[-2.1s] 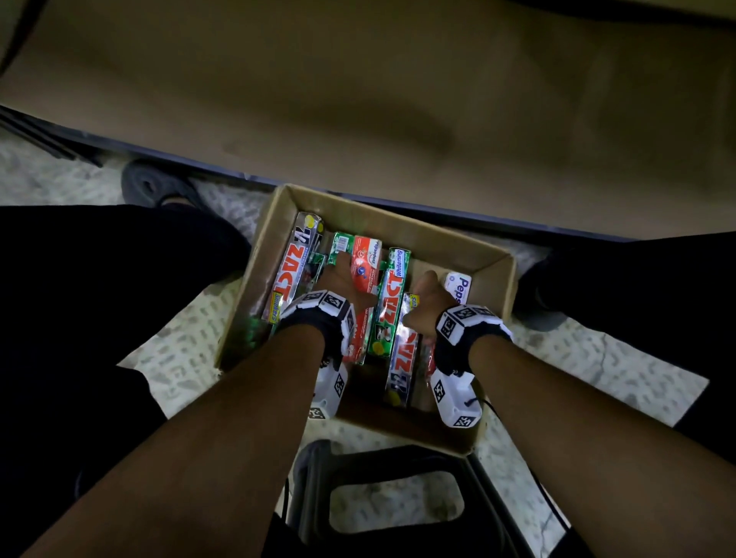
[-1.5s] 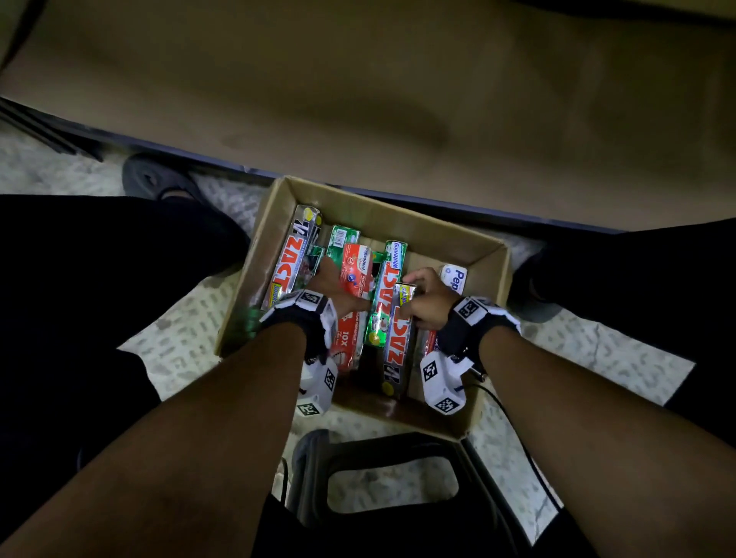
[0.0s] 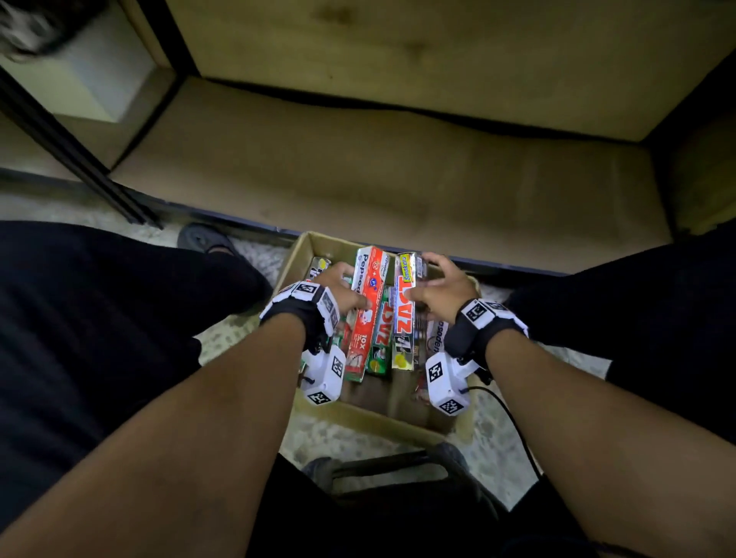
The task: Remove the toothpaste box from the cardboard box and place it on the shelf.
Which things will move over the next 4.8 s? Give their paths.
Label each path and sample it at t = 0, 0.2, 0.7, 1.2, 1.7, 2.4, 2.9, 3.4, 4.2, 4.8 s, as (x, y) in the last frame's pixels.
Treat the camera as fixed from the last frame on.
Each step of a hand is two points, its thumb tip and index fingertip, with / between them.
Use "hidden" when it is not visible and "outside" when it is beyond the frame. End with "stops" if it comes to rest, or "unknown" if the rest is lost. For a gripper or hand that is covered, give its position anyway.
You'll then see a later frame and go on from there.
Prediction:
red Pepsodent toothpaste box: (365, 311) (370, 298) (383, 216) outside outside outside outside outside outside hidden
black Zact toothpaste box: (406, 311) (414, 296) (463, 225) outside outside outside outside outside outside hidden
left hand: (375, 304)/(361, 279) (376, 295)/(367, 271) (398, 210)/(375, 159) outside unknown
right hand: (406, 293)/(419, 255) (412, 282)/(426, 237) (471, 197)/(494, 116) outside unknown

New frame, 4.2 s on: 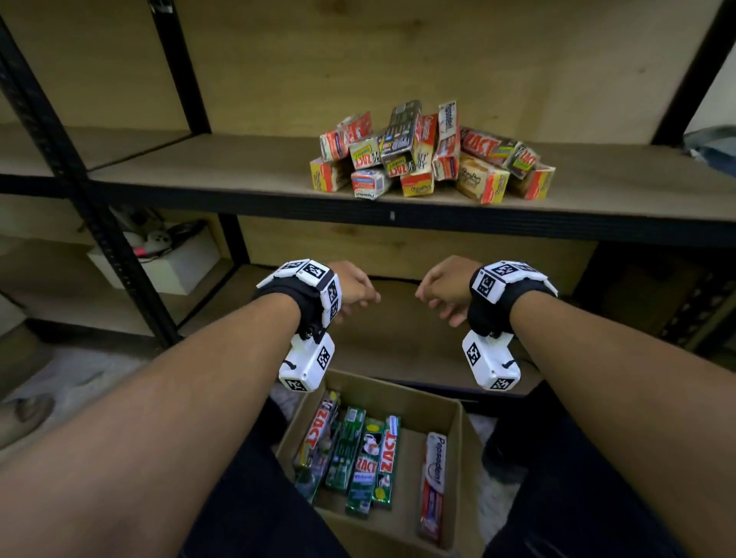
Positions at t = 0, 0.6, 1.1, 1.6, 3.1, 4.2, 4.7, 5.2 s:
green Zact toothpaste box: (346, 449) (346, 449) (346, 449) (357, 403) (354, 435) (368, 419) (373, 410) (380, 386)
white and red Pepsodent toothpaste box: (432, 486) (432, 486) (432, 486) (429, 489) (417, 504) (419, 467) (425, 438) (438, 382)
left hand: (373, 293)/(376, 303) (367, 372)/(371, 373) (367, 412)/(362, 414) (367, 434)/(364, 408) (358, 472)/(354, 434) (380, 438)/(353, 411) (383, 409)/(361, 378) (391, 359)/(362, 324)
right hand: (423, 295)/(422, 301) (422, 383)/(420, 383) unknown

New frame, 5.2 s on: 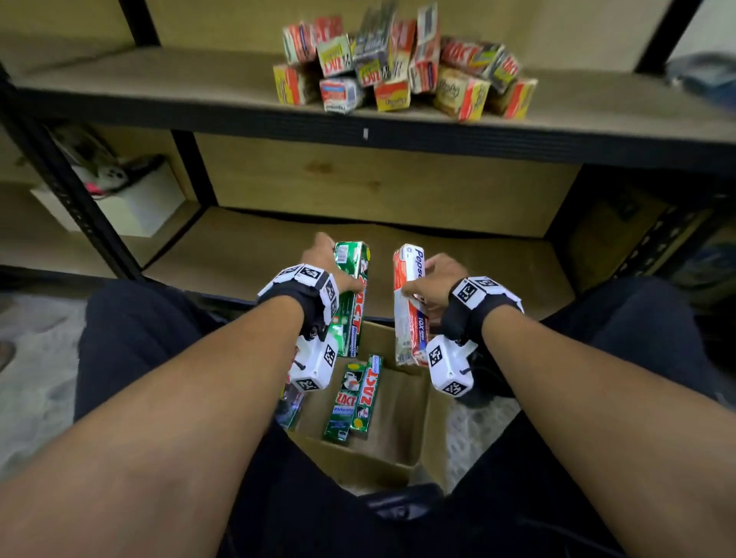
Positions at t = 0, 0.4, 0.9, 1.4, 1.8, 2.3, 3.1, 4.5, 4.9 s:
green Zact toothpaste box: (351, 299) (375, 197) (358, 8) (357, 29) (350, 30) (328, 28) (276, 25) stops
white and red Pepsodent toothpaste box: (411, 305) (445, 209) (497, 34) (460, 47) (455, 70) (456, 50) stops
left hand: (364, 285)/(335, 252) (394, 174)/(361, 128) outside outside outside outside/(353, 2) (357, 189)/(357, 202) (334, 380)/(333, 383) (336, 398)/(334, 397)
right hand: (399, 291)/(414, 280) (429, 187)/(450, 183) outside (440, 4)/(464, 0) (440, 34)/(454, 45) (448, 22)/(463, 40) (428, 173)/(435, 183) (359, 385)/(384, 383) (357, 389)/(388, 386)

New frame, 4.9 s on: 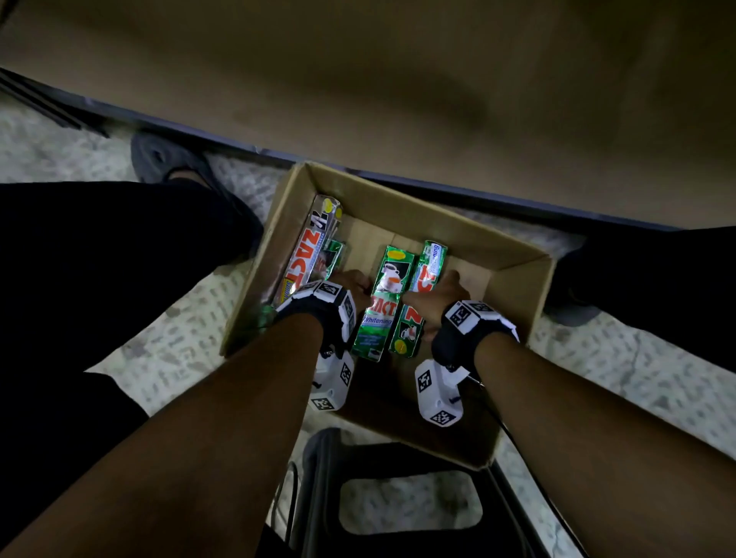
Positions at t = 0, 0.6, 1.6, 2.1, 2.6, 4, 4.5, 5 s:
green Zact toothpaste box: (383, 304) (388, 299) (388, 295) (414, 268) hidden hidden hidden hidden
green Zact toothpaste box: (419, 299) (440, 306) (446, 303) (494, 286) hidden hidden hidden hidden
left hand: (367, 299)/(365, 290) (397, 311)/(363, 261) (395, 306)/(366, 263) (431, 292)/(386, 225) unknown
right hand: (399, 294)/(443, 281) (432, 304)/(460, 290) (426, 314)/(452, 281) (476, 306)/(510, 239) unknown

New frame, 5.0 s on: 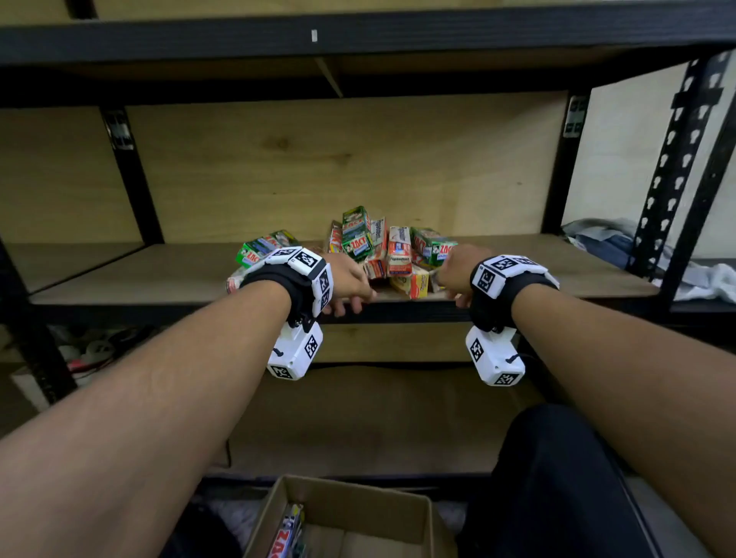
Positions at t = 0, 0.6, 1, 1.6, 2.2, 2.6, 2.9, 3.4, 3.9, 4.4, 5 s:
black Zact toothpaste box: (286, 534) (286, 534) (290, 532) (295, 530) (299, 542) outside outside outside outside outside (384, 532)
green Zact toothpaste box: outside outside outside outside outside outside outside outside outside outside (323, 543)
left hand: (374, 292)/(370, 303) (328, 429)/(329, 436) (307, 484)/(301, 496) (309, 538)/(290, 519) (305, 548)/(293, 521) outside/(340, 549) outside outside/(308, 537) outside/(304, 545) outside/(318, 542) (335, 518)/(322, 480)
right hand: (439, 279)/(446, 291) (388, 387)/(387, 393) (373, 462)/(374, 469) (380, 534)/(380, 542) outside outside outside outside/(370, 544) outside/(356, 539) outside/(371, 525) (375, 535)/(378, 466)

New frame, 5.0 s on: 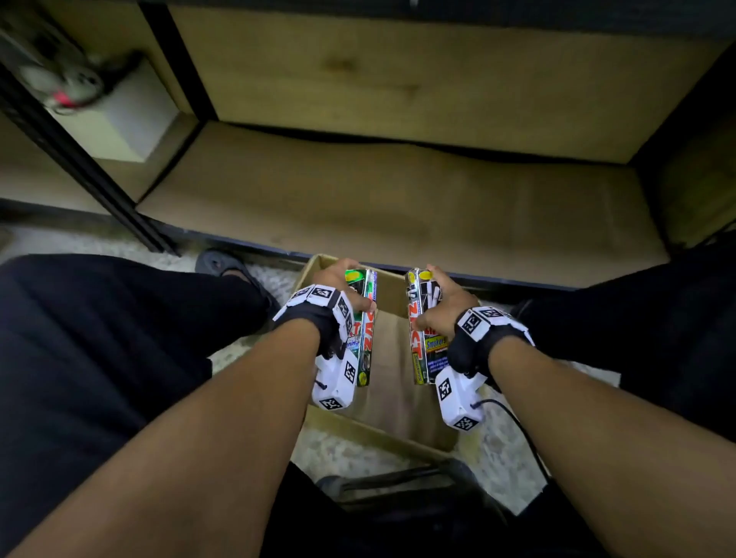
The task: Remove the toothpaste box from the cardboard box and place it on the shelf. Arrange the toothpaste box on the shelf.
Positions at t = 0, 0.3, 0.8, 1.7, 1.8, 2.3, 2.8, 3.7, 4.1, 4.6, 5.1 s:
black Zact toothpaste box: (427, 326) (446, 295) (535, 151) outside outside outside outside outside outside outside outside
green Zact toothpaste box: (361, 326) (364, 295) (375, 144) outside outside outside outside stops
left hand: (375, 307)/(363, 268) (384, 273)/(356, 221) (417, 79)/outside outside outside outside outside outside outside outside outside
right hand: (417, 327)/(430, 264) (433, 299)/(450, 219) (510, 145)/outside outside outside outside outside outside outside outside outside

